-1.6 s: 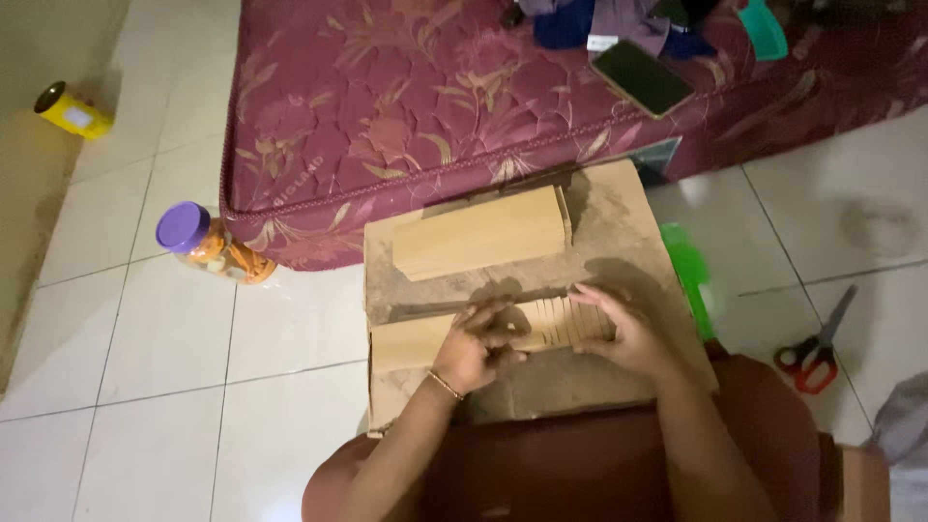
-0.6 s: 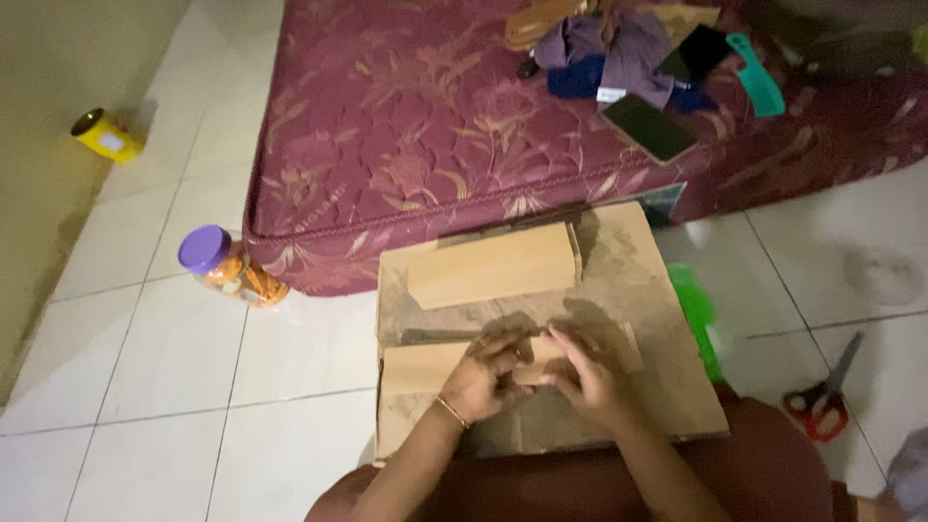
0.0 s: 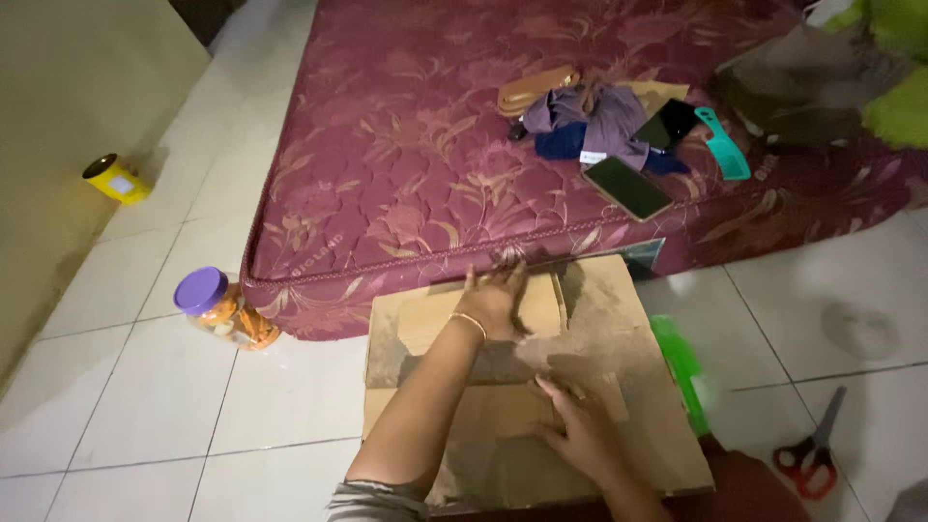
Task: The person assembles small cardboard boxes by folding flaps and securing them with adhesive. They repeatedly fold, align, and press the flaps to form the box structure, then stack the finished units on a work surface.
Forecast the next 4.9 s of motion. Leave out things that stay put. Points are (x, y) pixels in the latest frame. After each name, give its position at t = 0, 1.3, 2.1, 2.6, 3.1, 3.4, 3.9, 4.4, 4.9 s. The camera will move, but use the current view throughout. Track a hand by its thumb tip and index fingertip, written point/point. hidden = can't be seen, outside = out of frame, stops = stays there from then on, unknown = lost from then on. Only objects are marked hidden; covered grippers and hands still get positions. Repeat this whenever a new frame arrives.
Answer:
fanned row of cardboard sleeves: (496, 406) (482, 412) stops
left hand: (524, 344)/(522, 261) (476, 446)/(498, 414) (477, 448)/(493, 417) (467, 446)/(488, 415) (469, 445)/(487, 412) (475, 446)/(488, 413) (479, 446)/(485, 421) (481, 441)/(482, 418) (525, 342)/(525, 275)
right hand: (528, 427)/(540, 375) (538, 419)/(542, 368) (525, 428)/(536, 371) (524, 429)/(537, 374) (516, 423)/(536, 372) (515, 421)/(537, 375) (512, 420)/(537, 371) (500, 430)/(515, 383) (501, 433)/(512, 386)

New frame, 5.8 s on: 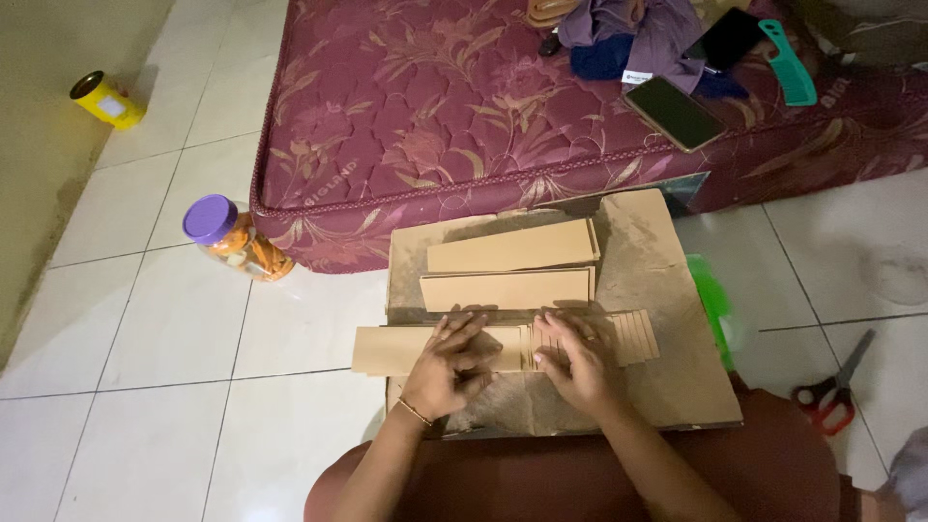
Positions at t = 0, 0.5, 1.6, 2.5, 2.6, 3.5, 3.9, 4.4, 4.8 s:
left hand: (491, 380)/(497, 359) (475, 381)/(476, 318) (471, 383)/(471, 372) (502, 397)/(475, 341) (497, 387)/(465, 337) (506, 383)/(510, 360) (507, 384)/(516, 361) (493, 363)/(501, 344) (492, 361)/(495, 339)
right hand: (541, 356)/(548, 317) (539, 356)/(549, 316) (539, 358)/(548, 317) (534, 360)/(548, 315) (533, 362)/(547, 318) (532, 361)/(546, 318) (529, 355)/(535, 321) (535, 351)/(543, 314) (731, 311)/(731, 307)

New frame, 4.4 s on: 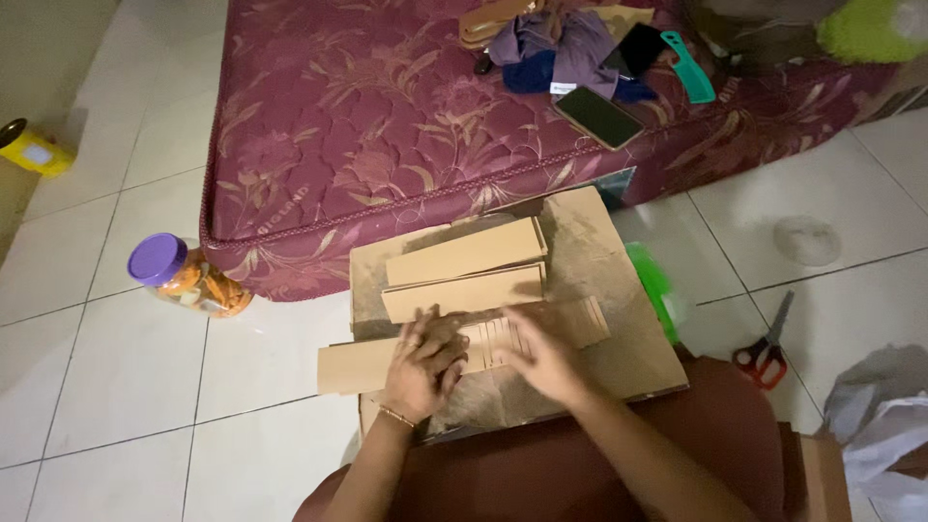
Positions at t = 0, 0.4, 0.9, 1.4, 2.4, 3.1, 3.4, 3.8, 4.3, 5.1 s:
green plastic spatula: (654, 290) (654, 289) (719, 231) (740, 311) (738, 302) (753, 328) (770, 326) (775, 329) (774, 332) (794, 336)
right hand: (501, 348)/(505, 312) (675, 292)/(675, 289) (721, 269)/(728, 245) (747, 329)/(749, 324) (762, 319)/(761, 322) (781, 327)/(785, 325) (792, 307)/(801, 318) (798, 327)/(805, 327) (797, 335)/(797, 334) (820, 349)/(813, 350)

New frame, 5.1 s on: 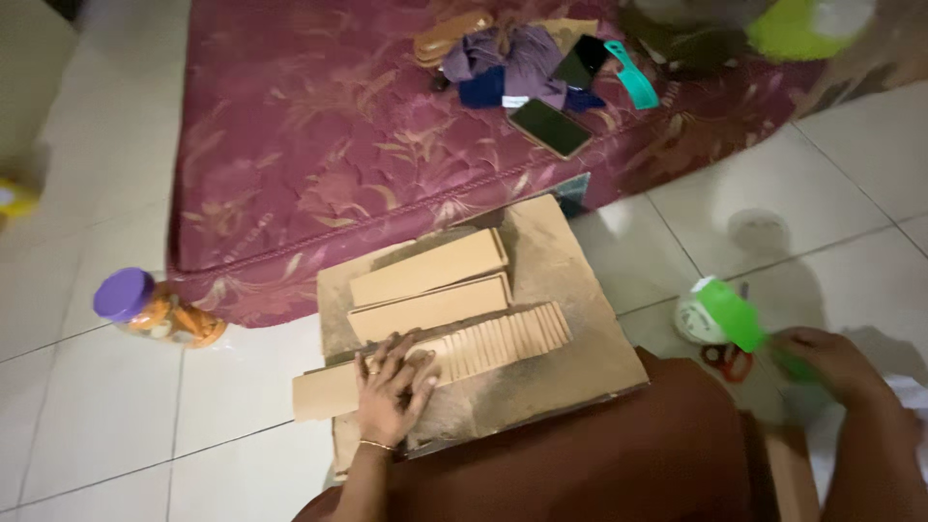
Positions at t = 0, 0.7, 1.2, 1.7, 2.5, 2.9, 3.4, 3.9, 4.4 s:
green plastic spatula: (751, 331) (507, 329) (499, 311) (525, 310) (569, 304) (510, 313) (506, 327) (514, 324) (604, 295)
right hand: (776, 341)/(771, 342) (515, 342)/(504, 341) (505, 320)/(504, 318) (522, 313)/(530, 311) (556, 319)/(552, 320) (509, 329)/(512, 326) (514, 338)/(519, 327) (517, 342)/(519, 332) (584, 311)/(580, 305)

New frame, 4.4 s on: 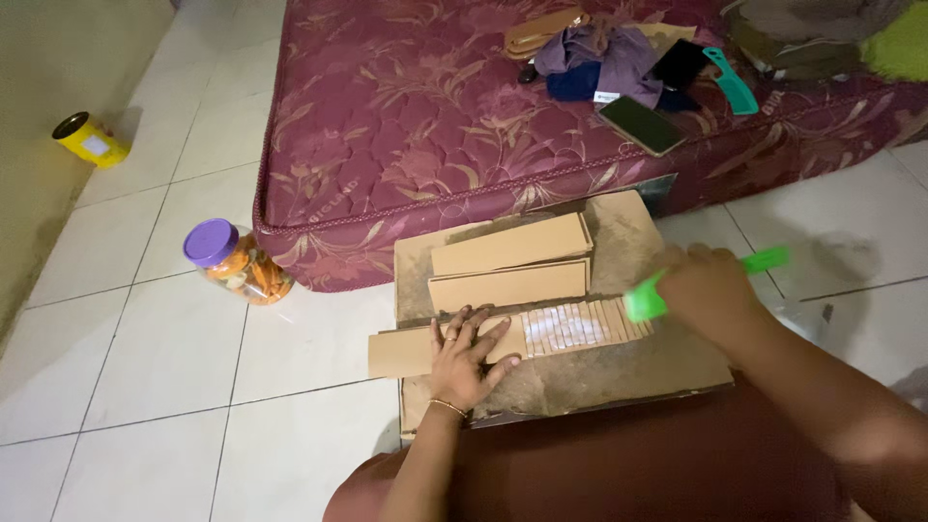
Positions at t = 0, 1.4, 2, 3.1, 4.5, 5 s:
green plastic spatula: (699, 283) (688, 302) (749, 284) (784, 330) stops
flat brown cardboard sleeve: (445, 347) (445, 347) (445, 347) (471, 406) (516, 431) (529, 431)
left hand: (520, 360)/(507, 322) (511, 353)/(504, 318) (508, 356)/(493, 310) (505, 359)/(499, 350) (529, 381)/(525, 376) (534, 365)/(534, 368)
right hand: (666, 301)/(661, 295) (659, 310)/(670, 308) (714, 278)/(735, 283) (591, 346)/(584, 327) (559, 360)/(541, 350) (546, 387)/(540, 366)

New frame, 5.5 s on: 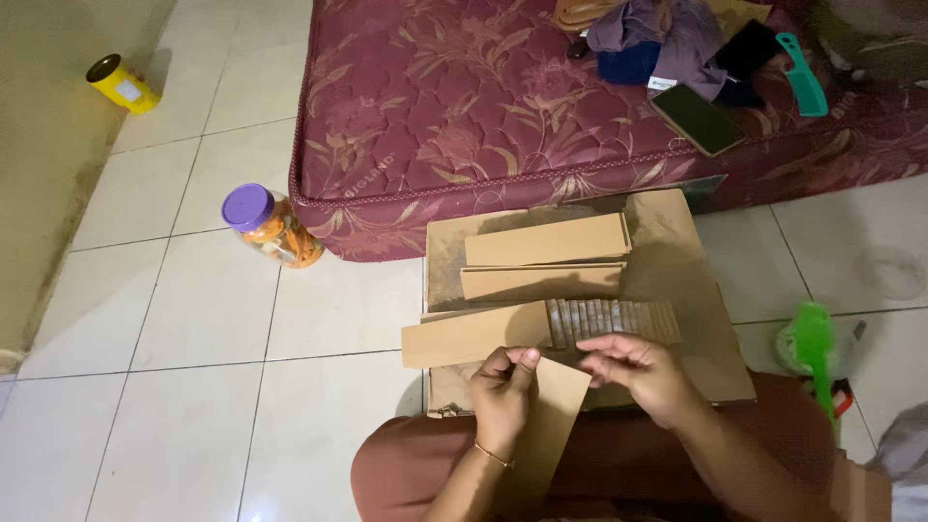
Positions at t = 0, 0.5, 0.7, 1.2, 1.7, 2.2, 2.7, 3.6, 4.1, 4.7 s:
flat brown cardboard sleeve: (539, 435) (514, 451) (504, 433) (381, 399) stops
flat brown cardboard sleeve: (477, 335) (477, 335) (477, 335) (471, 338) (520, 397) (537, 428) (534, 429) (359, 411) stops
flat brown cardboard sleeve: hidden hidden hidden hidden (476, 335) (476, 335) (476, 335) (477, 328) (518, 382) (496, 411)
left hand: (531, 354)/(535, 361) (507, 375)/(503, 361) (528, 372)/(526, 382) (521, 335)/(521, 299) (525, 345)/(524, 339) (546, 362)/(541, 361) (527, 348)/(531, 352) (517, 333)/(504, 294) (532, 347)/(528, 335) (553, 369)/(548, 360)
right hand: (592, 364)/(580, 345) (564, 394)/(559, 367) (564, 404)/(561, 376) (584, 391)/(581, 364) (593, 358)/(584, 325) (557, 364)/(551, 341) (582, 368)/(574, 345) (574, 397)/(563, 372) (598, 363)/(596, 335) (578, 346)/(569, 327)

